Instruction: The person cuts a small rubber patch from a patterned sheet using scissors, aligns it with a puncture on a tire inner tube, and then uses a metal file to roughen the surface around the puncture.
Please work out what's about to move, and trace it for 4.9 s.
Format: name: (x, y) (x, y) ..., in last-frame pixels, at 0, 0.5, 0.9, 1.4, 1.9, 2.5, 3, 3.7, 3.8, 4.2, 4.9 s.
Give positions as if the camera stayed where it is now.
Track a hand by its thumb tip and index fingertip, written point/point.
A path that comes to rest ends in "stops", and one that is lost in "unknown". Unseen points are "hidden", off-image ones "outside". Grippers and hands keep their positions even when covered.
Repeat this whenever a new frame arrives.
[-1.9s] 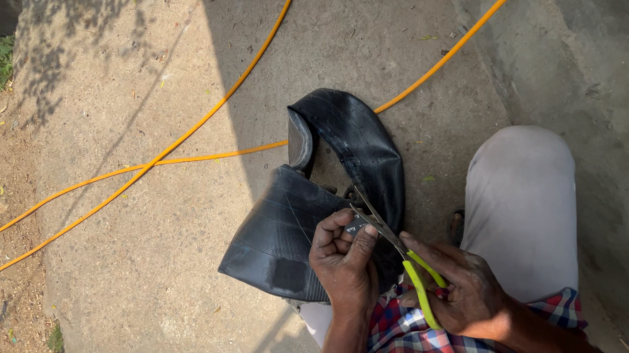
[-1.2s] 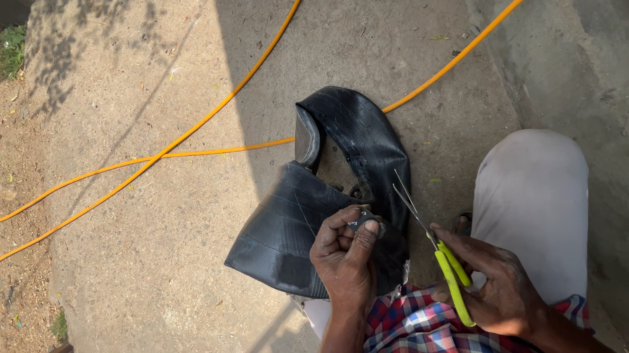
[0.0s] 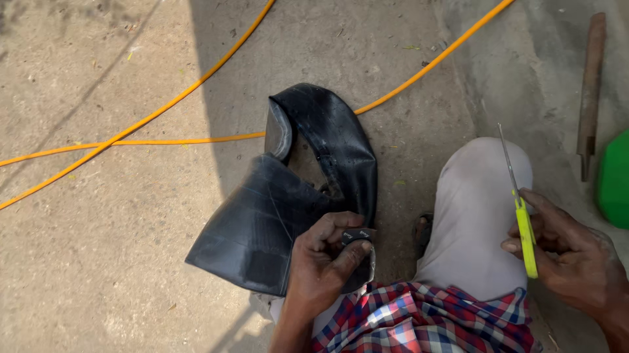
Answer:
scissors with yellow-green handles: (519, 201) outside hidden hidden hidden hidden hidden hidden hidden hidden hidden
small black rubber patch with white lettering: (359, 236) (366, 273) (413, 289) (373, 279) (299, 262) (283, 263) (281, 261) (280, 264) (281, 266) (283, 261) (282, 261)
black rubber inner tube: (295, 191) (295, 191) (295, 191) (295, 191) (283, 196) (277, 194) (281, 187) (291, 181) (291, 181) (292, 180) (286, 183)
left hand: (363, 245)/(358, 225) (375, 281)/(375, 268) (429, 291)/(429, 289) (368, 292)/(356, 295) (255, 296)/(228, 283) (268, 275)/(217, 265) (265, 268)/(213, 257) (270, 269)/(218, 259) (269, 270)/(218, 261) (268, 267)/(220, 257) (267, 267)/(224, 255)
right hand: (517, 245)/(528, 196) (618, 273)/outside (467, 241)/(471, 225) (398, 272)/(389, 255) (319, 255)/(318, 244) (303, 258)/(301, 245) (311, 252)/(308, 241) (310, 268)/(293, 255) (311, 270)/(293, 255) (310, 280)/(292, 254) (308, 278)/(295, 251)

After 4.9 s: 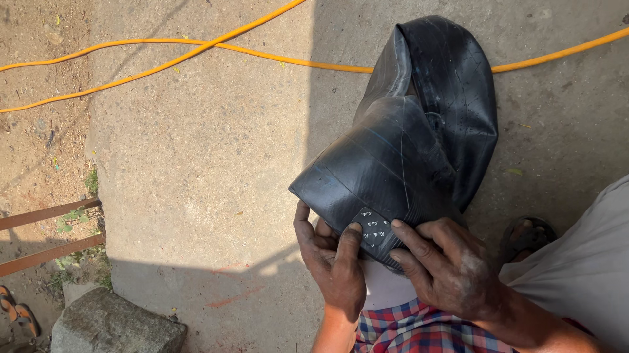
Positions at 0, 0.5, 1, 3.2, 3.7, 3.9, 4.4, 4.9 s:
rusty metal file: hidden hidden hidden hidden hidden hidden (461, 199) (436, 240)
black rubber inner tube: (408, 142) (407, 142) (409, 147) (455, 143) (390, 132) (393, 137) (423, 142) (423, 139)
left hand: (353, 228)/(310, 195) (353, 226)/(320, 193) (355, 233)/(331, 197) (451, 252)/(439, 238) (426, 229)/(420, 221) (423, 220)/(419, 212) (414, 266)/(410, 248) (416, 262)/(416, 249)
right hand: (393, 257)/(393, 226) (395, 260)/(385, 231) (388, 249)/(385, 209) unknown

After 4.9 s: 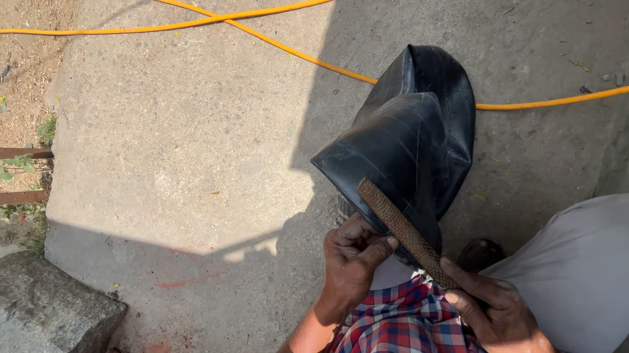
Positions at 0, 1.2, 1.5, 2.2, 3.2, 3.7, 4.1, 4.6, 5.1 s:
rusty metal file: (408, 235) (356, 173) (422, 239) (385, 205) (436, 113) (433, 151) (430, 181) (426, 220) (418, 147)
black rubber inner tube: (405, 147) (418, 145) (421, 143) (419, 146) (409, 151) (378, 168) (403, 158) (398, 159) (410, 158)
left hand: (394, 243)/(396, 231) (396, 236)/(399, 225) (399, 233)/(399, 226) (395, 234)/(395, 221) (399, 198)/(394, 176) (390, 202)/(391, 184) (405, 219)/(403, 192) (379, 244)/(379, 212) (389, 236)/(388, 210)
right hand: (449, 293)/(442, 262) (422, 240)/(416, 209) (462, 286)/(458, 255) (432, 263)/(426, 230) (466, 183)/(471, 156) unknown

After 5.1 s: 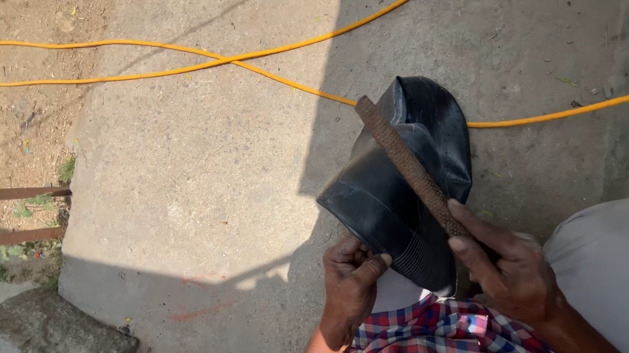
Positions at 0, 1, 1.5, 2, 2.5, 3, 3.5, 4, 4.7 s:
rusty metal file: (413, 172) (430, 197) (427, 204) (428, 194) (423, 194) (406, 218) (424, 229) (357, 195) (403, 188)
black rubber inner tube: (405, 181) (412, 188) (407, 181) (405, 174) (411, 175) (411, 177) (412, 174) (425, 176) (414, 189)
left hand: (389, 256)/(388, 231) (386, 260)/(389, 232) (379, 257)/(378, 231) (376, 256)/(378, 224) (380, 253)/(382, 226) (380, 257)/(382, 229) (399, 265)/(392, 247) (400, 264)/(399, 244) (400, 269)/(394, 241)
right hand: (451, 247)/(450, 216) (459, 261)/(454, 231) (449, 262)/(445, 231) (454, 255)/(444, 222) (453, 252)/(444, 218) (442, 259)/(435, 229) (472, 282)/(464, 254) (422, 248)/(412, 217) (438, 248)/(433, 218)

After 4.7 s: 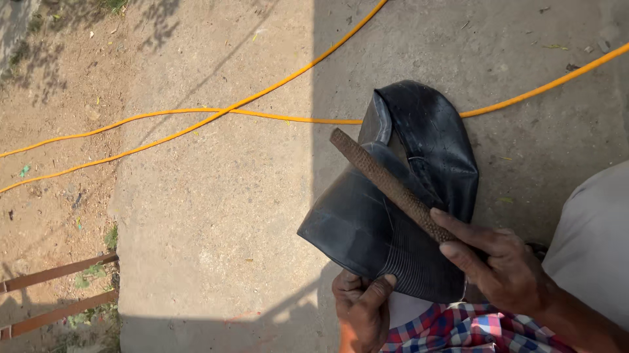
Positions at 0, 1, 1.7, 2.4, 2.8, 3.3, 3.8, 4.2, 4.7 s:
rusty metal file: (395, 190) (368, 163) (443, 259) (356, 203) (400, 224) (420, 236) (429, 248) (439, 190) (411, 177)
black rubber inner tube: (398, 191) (412, 183) (407, 173) (410, 179) (401, 174) (412, 171) (405, 171) (395, 178) (392, 193)
left hand: (391, 275)/(383, 247) (402, 267)/(399, 245) (397, 263)/(395, 238) (396, 264)/(392, 244) (398, 257)/(395, 234) (400, 259)/(399, 235) (400, 257)/(399, 234) (392, 262)/(387, 236) (395, 273)/(388, 247)
right hand: (437, 249)/(430, 217) (421, 226)/(413, 192) (483, 295)/(468, 267) (424, 250)/(413, 221) (452, 277)/(440, 245) (468, 291)/(458, 258) (474, 288)/(463, 253) (478, 250)/(472, 217) (454, 244)/(447, 211)

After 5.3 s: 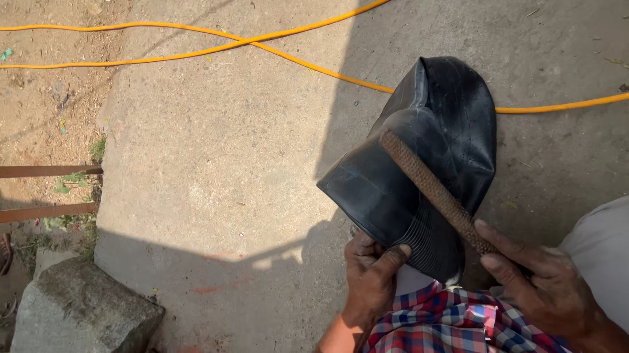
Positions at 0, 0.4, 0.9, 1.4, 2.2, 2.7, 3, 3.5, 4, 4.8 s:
rusty metal file: (437, 196) (391, 134) (368, 142) (375, 151) (449, 207) (446, 204) (355, 180) (354, 187) (354, 185) (427, 221)
black rubber inner tube: (416, 165) (426, 172) (423, 174) (422, 173) (430, 156) (439, 161) (435, 160) (429, 164) stops
left hand: (407, 252)/(406, 230) (418, 254)/(417, 229) (416, 258)/(412, 229) (409, 255)/(403, 233) (417, 250)/(406, 247) (415, 251)/(412, 233) (416, 252)/(414, 234) (413, 251)/(410, 234) (409, 250)/(408, 232) (409, 247)/(406, 222)
right hand: (478, 255)/(472, 221) (447, 207)/(444, 172) (431, 201)/(426, 168) (427, 211)/(418, 176) (487, 266)/(480, 231) (476, 264)/(472, 231) (424, 230)/(411, 200) (425, 235)/(415, 206) (423, 238)/(412, 203) (469, 263)/(462, 228)

